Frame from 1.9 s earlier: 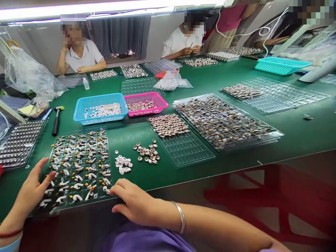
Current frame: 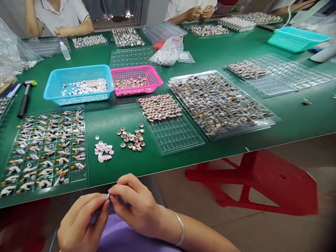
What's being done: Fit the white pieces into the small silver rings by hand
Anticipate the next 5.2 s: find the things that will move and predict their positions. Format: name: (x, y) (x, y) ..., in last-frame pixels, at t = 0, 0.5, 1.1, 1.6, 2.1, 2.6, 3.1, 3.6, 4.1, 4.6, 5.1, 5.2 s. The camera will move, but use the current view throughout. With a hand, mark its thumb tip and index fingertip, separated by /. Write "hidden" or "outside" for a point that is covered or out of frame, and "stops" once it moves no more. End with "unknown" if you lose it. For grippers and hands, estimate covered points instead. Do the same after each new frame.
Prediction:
white earbud part with orange tab: (109, 197) (113, 206) (114, 213) (116, 210) (118, 216) (117, 205) (118, 208) (118, 212) (119, 213) (121, 219) (122, 222) (122, 222)
left hand: (104, 206)/(107, 202) (112, 211)/(108, 208) (115, 218)/(109, 217) (108, 213)/(111, 221) (119, 218)/(113, 217) (119, 216)/(112, 212) (125, 220)/(114, 214) (120, 218)/(113, 218) (110, 213)/(114, 225) (114, 214)/(115, 227) (118, 213)/(118, 226) (117, 212)/(118, 227)
right hand: (114, 199)/(107, 196) (121, 209)/(113, 207) (118, 214)/(114, 212) (121, 210)/(119, 212) (119, 216)/(117, 214) (121, 210)/(118, 214) (124, 209)/(117, 214) (124, 214)/(119, 218) (128, 215)/(121, 218) (131, 227)/(123, 227) (132, 227)/(131, 236) (132, 226)/(132, 237)

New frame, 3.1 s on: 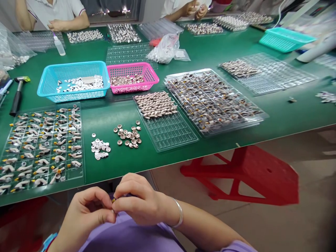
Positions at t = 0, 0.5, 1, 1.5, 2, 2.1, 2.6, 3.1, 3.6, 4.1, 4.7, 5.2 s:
white earbud part with orange tab: (114, 204) (115, 207) (115, 209) (116, 214) (118, 216) (118, 216) (119, 216) (119, 218) (119, 217) (120, 220) (119, 221) (120, 224)
left hand: (121, 215)/(110, 210) (117, 213)/(110, 213) (107, 209)/(111, 220) (111, 210)/(112, 222) (115, 209)/(114, 221) (113, 208)/(114, 222) (106, 210)/(115, 222) (113, 209)/(116, 224) (108, 209)/(114, 222) (112, 209)/(116, 226) (111, 213)/(115, 225) (107, 214)/(118, 227)
right hand: (120, 205)/(114, 210) (121, 209)/(115, 213) (124, 210)/(117, 213) (127, 222)/(119, 221) (128, 221)/(127, 230) (128, 220)/(128, 230) (128, 219)/(130, 230) (124, 220)/(128, 229) (125, 217)/(131, 226) (121, 218)/(130, 224) (123, 220)/(130, 229) (127, 223)/(131, 234)

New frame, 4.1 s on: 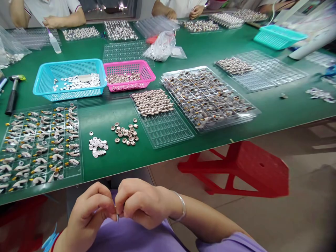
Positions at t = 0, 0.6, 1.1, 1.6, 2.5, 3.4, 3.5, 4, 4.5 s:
white earbud part with orange tab: (117, 215) (117, 217) (118, 219) (117, 221) (118, 225) (118, 222) (118, 219) (120, 204) (118, 196)
left hand: (110, 205)/(114, 221) (109, 209)/(113, 219) (105, 210)/(116, 222) (106, 210)/(115, 225) (107, 210)/(114, 226) (106, 212)/(113, 225) (103, 214)/(111, 225) (108, 206)/(109, 202) (116, 200)/(116, 200)
right hand: (119, 214)/(127, 219) (121, 215)/(127, 224) (124, 217)/(128, 228) (126, 216)/(127, 229) (123, 220)/(129, 230) (122, 219)/(129, 229) (123, 216)/(129, 226) (128, 205)/(131, 216) (124, 199)/(121, 199)

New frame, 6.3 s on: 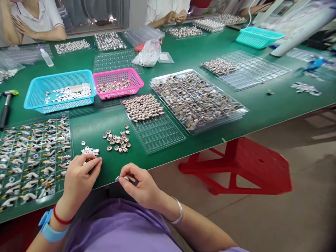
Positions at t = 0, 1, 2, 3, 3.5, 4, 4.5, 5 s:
white earbud part with orange tab: (122, 179) (115, 183) (113, 188) (113, 194) (110, 191) (112, 186) (126, 179) (130, 177)
small white round cap: hidden (104, 174) (93, 176) stops
left hand: (99, 162)/(102, 160) (102, 179)/(105, 173) (105, 194)/(106, 189) (104, 203)/(95, 192) (105, 190)/(97, 183) (107, 190)/(99, 176) (107, 171)/(109, 170) (111, 156)/(115, 154)
right hand: (120, 180)/(122, 181) (114, 186)/(116, 187) (107, 192)/(112, 191) (105, 201)/(110, 196) (110, 199)/(108, 189) (115, 192)/(114, 185) (121, 179)/(124, 181) (124, 177)/(129, 177)

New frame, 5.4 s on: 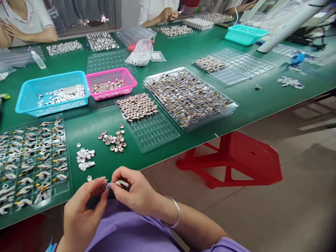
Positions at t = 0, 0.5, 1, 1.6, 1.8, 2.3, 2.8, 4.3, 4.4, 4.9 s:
white earbud part with orange tab: (116, 185) (113, 186) (112, 188) (111, 190) (110, 189) (110, 192) (110, 192) (113, 202) (113, 202) (108, 196)
left hand: (104, 194)/(104, 181) (103, 194)/(102, 180) (104, 195)/(99, 185) (105, 197)/(103, 189) (103, 197)/(101, 191) (101, 198)/(101, 191) (101, 199)/(102, 195) (114, 204)/(112, 198) (113, 203)/(112, 198) (104, 200)/(104, 195)
right hand: (111, 188)/(114, 188) (109, 189)/(112, 193) (108, 190)/(111, 194) (107, 191)/(110, 194) (107, 192)/(109, 195) (108, 195)/(107, 197) (107, 197)/(110, 198) (115, 206)/(109, 203) (115, 206)/(109, 203) (101, 203)/(105, 199)

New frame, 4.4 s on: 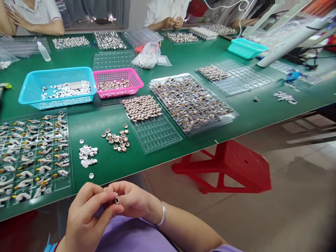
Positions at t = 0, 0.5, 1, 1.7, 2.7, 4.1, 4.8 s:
white earbud part with orange tab: (117, 200) (112, 194) (112, 195) (108, 199) (110, 198) (110, 203) (107, 206)
left hand: (117, 201)/(117, 196) (107, 197)/(107, 192) (101, 199)/(109, 195) (98, 200)/(102, 195) (106, 201)/(100, 204) (110, 200)/(103, 202) (104, 218)/(109, 198)
right hand: (120, 203)/(111, 201) (106, 200)/(108, 197) (107, 199)/(108, 197) (114, 213)/(108, 199) (113, 212)/(110, 195) (105, 211)/(103, 201) (105, 212)/(106, 208)

